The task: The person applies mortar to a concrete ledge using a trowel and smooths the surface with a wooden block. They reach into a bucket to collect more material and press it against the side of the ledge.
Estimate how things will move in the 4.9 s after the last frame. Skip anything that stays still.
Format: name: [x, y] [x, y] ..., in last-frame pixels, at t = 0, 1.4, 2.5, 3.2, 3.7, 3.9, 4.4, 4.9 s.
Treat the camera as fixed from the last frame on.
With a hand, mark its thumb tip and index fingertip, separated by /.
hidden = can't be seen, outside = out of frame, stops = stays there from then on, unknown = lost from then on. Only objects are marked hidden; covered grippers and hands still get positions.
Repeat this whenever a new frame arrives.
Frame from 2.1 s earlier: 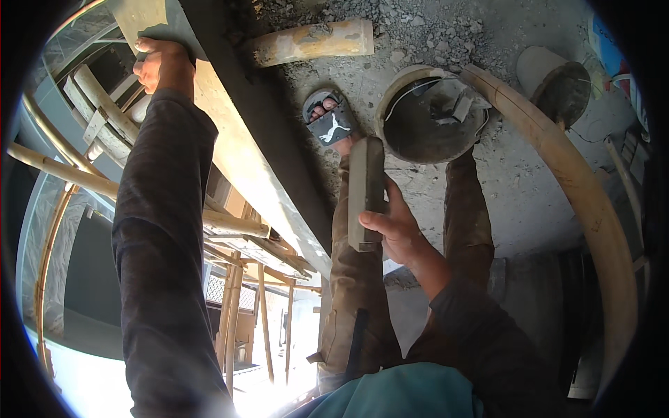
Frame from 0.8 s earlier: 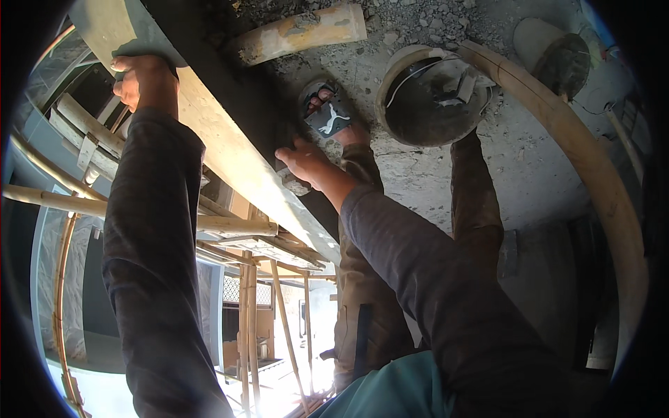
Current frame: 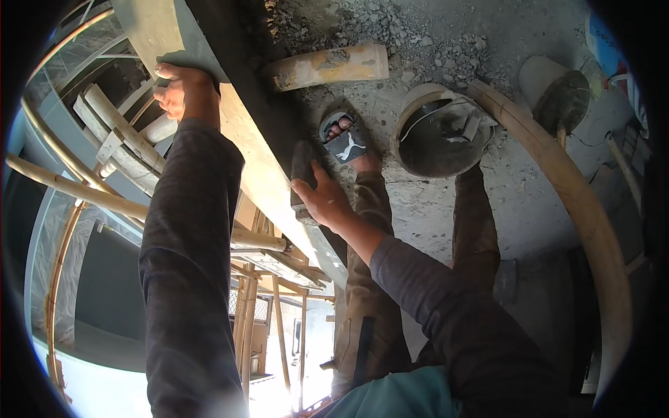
mortar-coated wooden block: [303, 180] [221, 38] [259, 111] [189, 10] [235, 31] outside [245, 34] outside
left hand: [152, 68]/[161, 93] [162, 61]/[170, 88] [151, 67]/[164, 92] [162, 65]/[167, 91] [163, 66]/[168, 91] [166, 62]/[171, 88] [163, 65]/[167, 93] [161, 69]/[166, 95]
right hand: [287, 177]/[311, 156] [210, 52]/[242, 11] [241, 117]/[269, 81] outside [219, 3]/[228, 12] outside [233, 8]/[237, 20] outside

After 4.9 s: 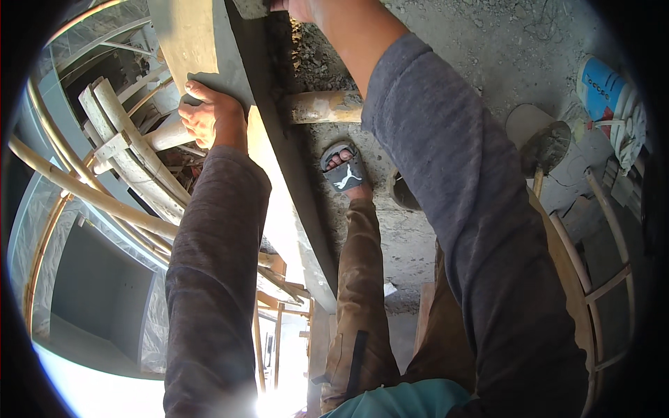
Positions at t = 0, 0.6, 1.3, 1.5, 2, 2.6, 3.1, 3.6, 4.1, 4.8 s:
mortar-coated wooden block: [251, 7] [243, 41] [242, 86] [253, 14] [225, 20] [423, 247] [417, 187] [412, 181] [422, 185] [429, 195]
left hand: [186, 82]/[183, 107] [188, 77]/[186, 102] [186, 81]/[189, 103] [188, 75]/[187, 102] [182, 77]/[183, 104] [183, 74]/[183, 101] [183, 71]/[183, 96] [172, 75]/[177, 96] [181, 71]/[179, 97] [178, 71]/[182, 97]
right hand: outside [234, 50]/[269, 27] [227, 89]/[266, 58] outside outside [422, 260]/[430, 228] [416, 190]/[427, 168] [409, 194]/[420, 162] [411, 195]/[424, 169] [532, 168]/[542, 163]

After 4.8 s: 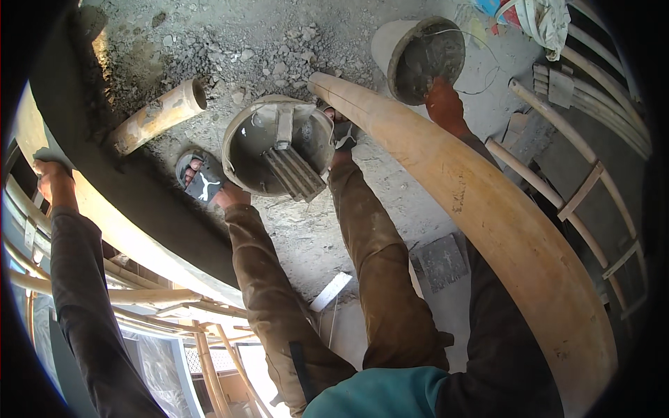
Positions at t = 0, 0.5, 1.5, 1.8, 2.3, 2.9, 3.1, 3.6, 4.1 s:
wooden-handled metal trowel: [435, 71] [432, 75] [452, 90] [428, 193] [119, 172] [115, 202] [98, 176] [93, 198] [48, 132]
right hand: [422, 92]/[433, 82] [436, 91]/[423, 102] [430, 113]/[412, 113] [424, 216]/[421, 211] [162, 196]/[162, 168] [159, 224]/[144, 196] [137, 210]/[128, 177] [126, 227]/[126, 190] [61, 181]/[74, 141]

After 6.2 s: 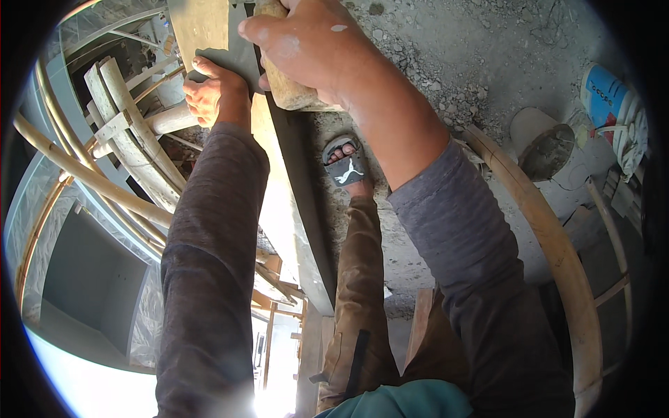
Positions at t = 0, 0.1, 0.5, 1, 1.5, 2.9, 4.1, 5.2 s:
wooden-handled metal trowel: [261, 21] [284, 22] [269, 42] [255, 48] [432, 240] [543, 178] stops
right hand: [249, 53]/[251, 27] [268, 36]/[276, 22] [263, 68]/[275, 58] [263, 100]/[263, 72] [443, 283]/[448, 255] unknown

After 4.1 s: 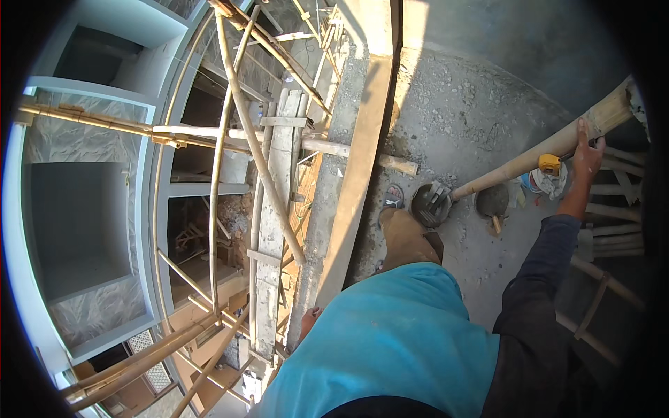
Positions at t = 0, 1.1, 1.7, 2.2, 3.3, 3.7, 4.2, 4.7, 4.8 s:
mortar-coated wooden block: [425, 212] [425, 212] [425, 212] [425, 212] [438, 161] [439, 167] [395, 193] [360, 154] [357, 175]
wide cement-stained bucket with wire handle: [432, 205] [432, 205] [432, 205] [431, 202] [440, 146] [433, 141] stops
left hand: [322, 306]/[317, 304] [305, 133]/[301, 128] [358, 90]/[341, 95] [367, 83]/[351, 90] [370, 83]/[353, 91] [367, 83]/[350, 91] stops
right hand: [578, 118]/[593, 129] [586, 142]/[590, 158] [425, 190]/[434, 205] [440, 215]/[434, 217] [434, 159]/[438, 158] [436, 151]/[437, 156] [397, 176]/[408, 181] [375, 141]/[378, 150] [369, 156]/[373, 168]

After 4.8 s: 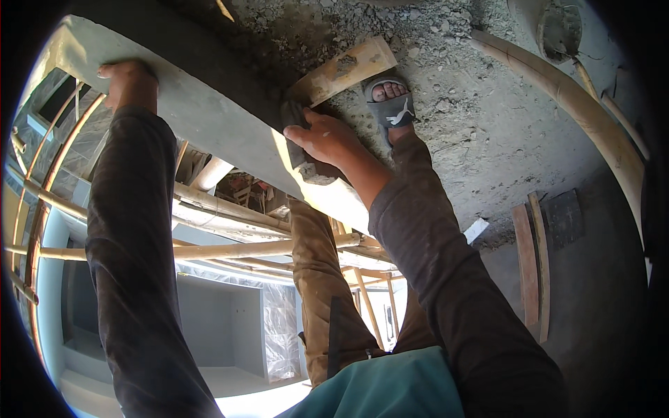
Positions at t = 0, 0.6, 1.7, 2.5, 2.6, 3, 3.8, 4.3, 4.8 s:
mortar-coated wooden block: [303, 143] [233, 96] [337, 173] [347, 175] [325, 159] [272, 110] [268, 109] [189, 51] [193, 31]
left hand: [99, 73]/[118, 96] [100, 73]/[121, 92] [100, 87]/[109, 101] [106, 69]/[123, 91] [97, 71]/[113, 99] [70, 62]/[78, 96] [75, 51]/[77, 88] [78, 47]/[80, 86] [79, 44]/[80, 83]
right hand: [286, 127]/[311, 110] [217, 68]/[237, 71] [325, 155]/[341, 147] [341, 155]/[353, 155] [313, 139]/[325, 136] [251, 84]/[277, 79] [233, 84]/[266, 80] [159, 34]/[198, 18] [166, 19]/[199, 3]

